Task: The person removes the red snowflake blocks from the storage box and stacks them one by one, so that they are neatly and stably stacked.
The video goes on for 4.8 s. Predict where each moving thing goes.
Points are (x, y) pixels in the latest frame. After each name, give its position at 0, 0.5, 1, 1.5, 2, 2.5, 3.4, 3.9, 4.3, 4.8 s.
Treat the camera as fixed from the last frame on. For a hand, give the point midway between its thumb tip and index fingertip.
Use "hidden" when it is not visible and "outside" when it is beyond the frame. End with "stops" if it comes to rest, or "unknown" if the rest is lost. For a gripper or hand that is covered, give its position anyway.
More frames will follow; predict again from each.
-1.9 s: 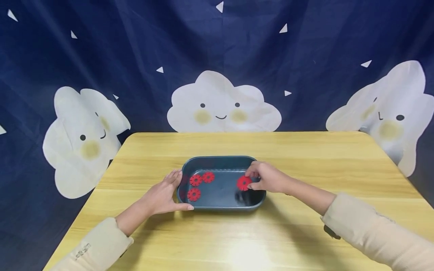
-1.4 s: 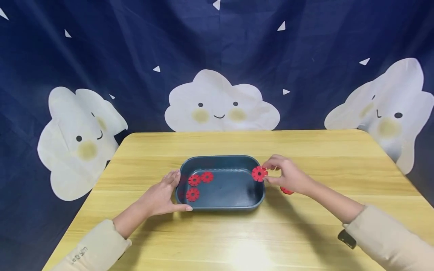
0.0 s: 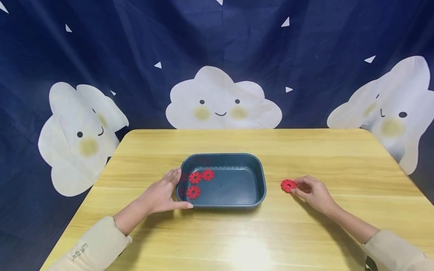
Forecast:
right hand: (293, 188) (293, 188) (293, 188) (295, 186) (277, 164) (249, 164) (220, 165) (210, 170) (208, 176) (210, 177)

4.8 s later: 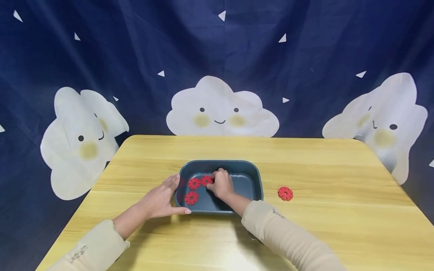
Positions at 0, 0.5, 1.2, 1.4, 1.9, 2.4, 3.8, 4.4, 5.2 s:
red snowflake block: (207, 181) (208, 184) (217, 187) (220, 185) (229, 183) (242, 184) (278, 183) (285, 190) (286, 193)
right hand: (208, 183) (209, 186) (218, 187) (221, 185) (229, 183) (244, 185) (282, 185) (289, 193) (291, 196)

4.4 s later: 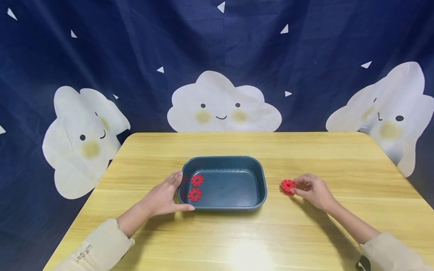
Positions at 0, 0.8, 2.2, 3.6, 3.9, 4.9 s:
right hand: (293, 188) (294, 190) (290, 172) (223, 163) (211, 163) (192, 178)

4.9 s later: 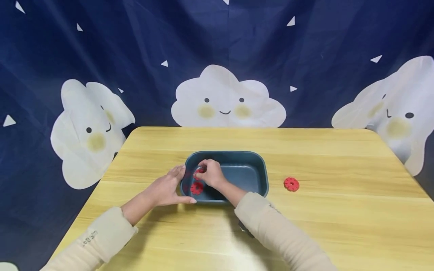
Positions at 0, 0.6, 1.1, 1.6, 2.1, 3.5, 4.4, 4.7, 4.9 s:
red snowflake block: (199, 174) (199, 175) (201, 175) (206, 177) (211, 178) (248, 172) (273, 166) (283, 168) (287, 168)
right hand: (195, 172) (200, 177) (201, 177) (206, 178) (213, 179) (251, 172) (277, 168) (286, 170) (291, 170)

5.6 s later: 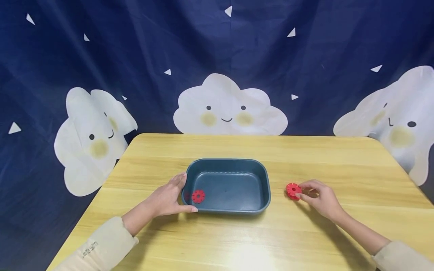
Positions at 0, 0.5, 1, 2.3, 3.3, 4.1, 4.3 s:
right hand: (299, 192) (300, 194) (299, 195) (293, 163) (238, 165) (205, 180) (201, 185)

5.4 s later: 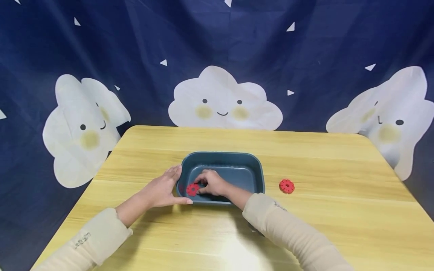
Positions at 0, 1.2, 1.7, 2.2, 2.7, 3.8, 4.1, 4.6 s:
red snowflake block: (193, 189) (204, 187) (215, 187) (228, 182) (243, 178) (279, 173) (283, 176) (287, 181)
right hand: (194, 189) (205, 187) (216, 186) (229, 183) (246, 180) (283, 175) (288, 179) (292, 185)

